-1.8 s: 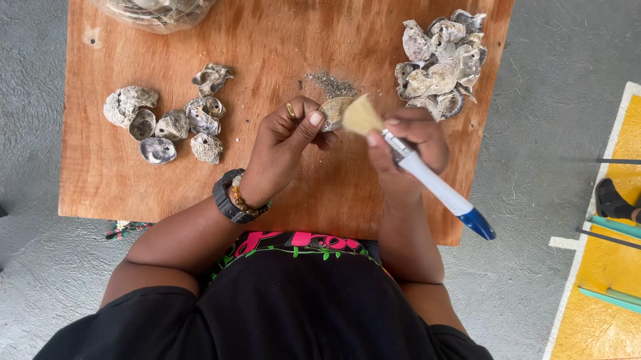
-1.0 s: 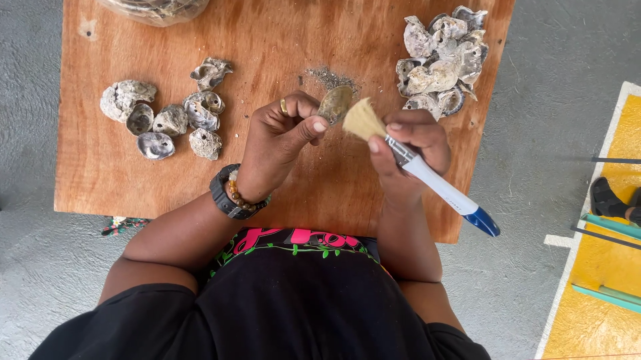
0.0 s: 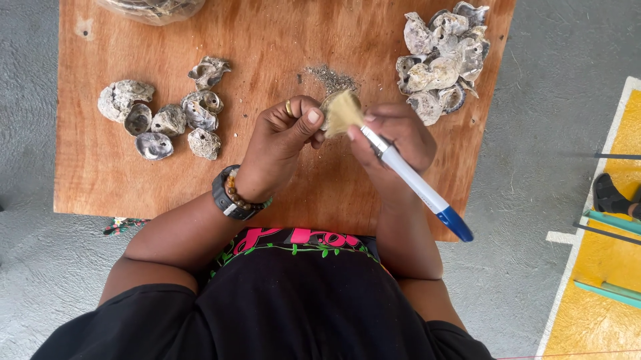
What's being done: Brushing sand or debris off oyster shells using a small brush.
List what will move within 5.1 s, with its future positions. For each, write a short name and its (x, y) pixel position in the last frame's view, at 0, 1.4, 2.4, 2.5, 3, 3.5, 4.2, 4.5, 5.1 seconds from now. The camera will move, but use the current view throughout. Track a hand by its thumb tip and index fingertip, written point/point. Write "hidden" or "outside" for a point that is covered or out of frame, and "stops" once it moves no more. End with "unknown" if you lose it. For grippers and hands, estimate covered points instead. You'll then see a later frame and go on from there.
tan oyster shell: (337, 107) (327, 101) (311, 106) (323, 107) (330, 116) (334, 124) (331, 121) (334, 134) (334, 130)
white and blue paintbrush: (402, 167) (403, 167) (415, 168) (431, 168) (419, 165) (403, 171) (436, 173) (420, 186) (434, 183)
left hand: (314, 113)/(320, 122) (304, 102)/(311, 112) (318, 124)/(308, 113) (327, 126)/(321, 112) (336, 134)/(332, 119) (336, 132)/(335, 116) (329, 135)/(328, 116) (335, 148)/(334, 132) (334, 148)/(333, 133)
right hand: (350, 124)/(370, 127) (355, 121)/(377, 125) (365, 121)/(384, 120) (383, 133)/(405, 126) (363, 132)/(384, 123) (343, 141)/(364, 131) (384, 128)/(407, 123) (364, 139)/(380, 139) (373, 148)/(391, 142)

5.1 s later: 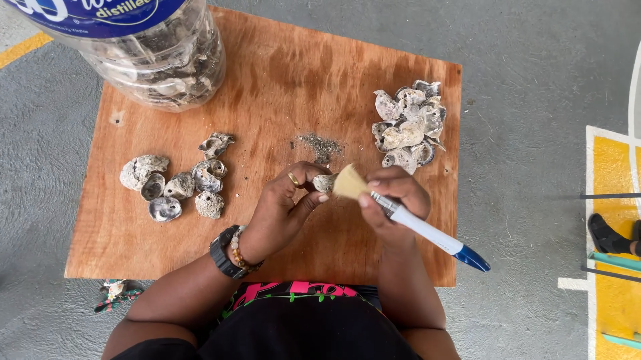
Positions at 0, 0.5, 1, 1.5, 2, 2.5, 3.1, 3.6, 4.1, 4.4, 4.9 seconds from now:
white and blue paintbrush: (411, 220) (413, 216) (409, 230) (398, 232) (398, 237) (401, 236) (388, 233) (389, 232) (390, 232) (415, 232) (409, 235)
left hand: (327, 198)/(325, 185) (308, 182)/(310, 185) (302, 174)/(312, 180) (308, 176)/(313, 173) (311, 187)/(315, 182) (313, 186)/(317, 181) (309, 184)/(313, 178) (312, 188)/(319, 185) (309, 186)/(316, 185) (309, 186)/(316, 184) (303, 185)/(310, 182)
right hand: (358, 195)/(372, 189) (365, 180)/(379, 179) (359, 197)/(376, 192) (345, 198)/(365, 196) (344, 205)/(363, 201) (349, 204)/(365, 201) (336, 202)/(353, 196) (336, 200)/(351, 194) (338, 200)/(352, 195) (362, 200)/(376, 199) (357, 199)/(369, 198)

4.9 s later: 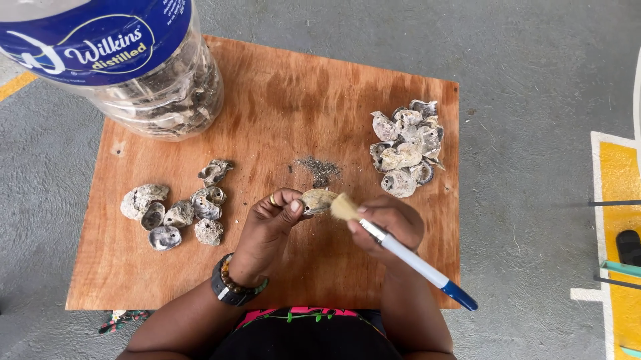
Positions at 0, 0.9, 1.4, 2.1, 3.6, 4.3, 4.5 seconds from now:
white and blue paintbrush: (403, 252) (411, 243) (410, 245) (381, 259) (397, 254) (379, 251) (408, 244)
right hand: (350, 217)/(362, 216) (363, 200)/(379, 202) (360, 205)/(372, 207) (326, 226)/(342, 221) (342, 224)/(353, 221) (332, 214)/(344, 212) (362, 203)/(373, 202)

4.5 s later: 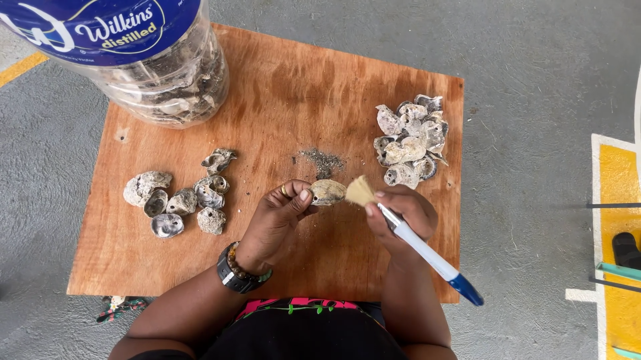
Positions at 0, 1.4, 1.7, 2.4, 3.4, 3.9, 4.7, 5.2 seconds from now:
tan oyster shell: (327, 193) (327, 192) (335, 198) (328, 196) (325, 198) (328, 204) (336, 205) (332, 201)
white and blue paintbrush: (414, 241) (400, 232) (400, 239) (409, 233) (408, 234) (412, 241) (418, 248) (418, 249)
left hand: (304, 193)/(311, 193) (303, 194)/(310, 194) (310, 198)/(317, 199) (308, 198)/(314, 197) (307, 200)/(312, 200) stops
right hand: (368, 199)/(379, 198) (345, 204)/(360, 209) (344, 220)/(358, 219) (362, 196)/(374, 206) (357, 201)/(372, 208) (361, 207)/(374, 216) (363, 233)/(371, 230) (364, 229)/(374, 230)

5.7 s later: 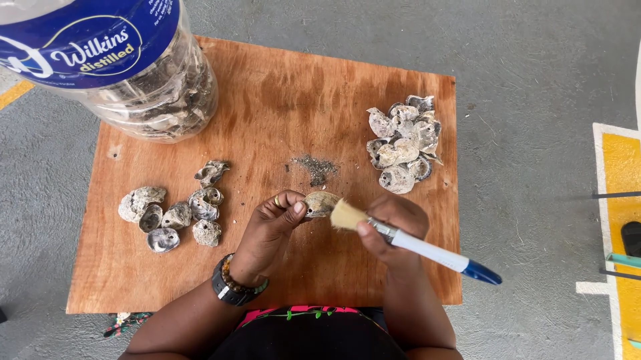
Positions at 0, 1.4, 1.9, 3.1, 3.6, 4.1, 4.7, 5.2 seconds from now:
white and blue paintbrush: (414, 245) (412, 239) (401, 241) (389, 250) (394, 251) stops
left hand: (300, 206)/(305, 208) (300, 210)/(306, 210) (297, 205)/(302, 204) (316, 218)/(317, 213) (314, 217)/(316, 213) (313, 218)/(315, 216) (314, 220)/(314, 219) (315, 227)/(316, 220)
right hand: (360, 219)/(371, 226) (360, 203)/(374, 213) (350, 204)/(369, 219) (332, 225)/(348, 224) (332, 232)/(349, 228) (338, 236)/(351, 230) (341, 225)/(357, 224) (341, 226)/(356, 230)

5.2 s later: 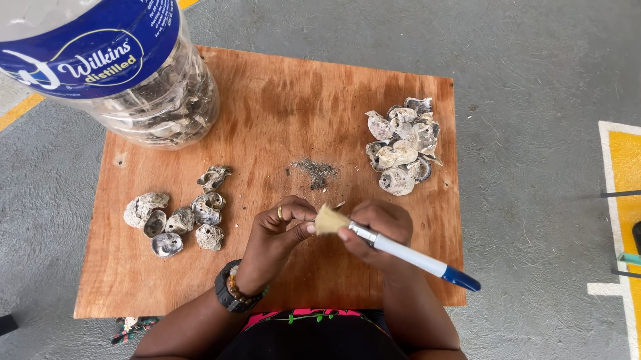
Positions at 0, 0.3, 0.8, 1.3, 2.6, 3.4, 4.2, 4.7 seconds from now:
tan oyster shell: (332, 211) (326, 207) (326, 209) (332, 210) (322, 206) stops
white and blue paintbrush: (397, 250) (418, 241) (405, 248) (405, 251) (421, 237) (395, 248) (416, 240) (411, 236)
left hand: (315, 228)/(316, 222) (320, 230)/(316, 221) (323, 237)/(320, 225) (327, 238)/(323, 228) (302, 214)/(306, 210) (298, 210)/(306, 211) (297, 205)/(302, 209) (301, 209)/(307, 211)
right hand: (340, 227)/(355, 231) (366, 219)/(374, 223) (344, 238)/(359, 236) (342, 237)/(355, 234) (368, 206)/(381, 213) (340, 219)/(356, 223) (364, 211)/(375, 214) (358, 201)/(374, 207)

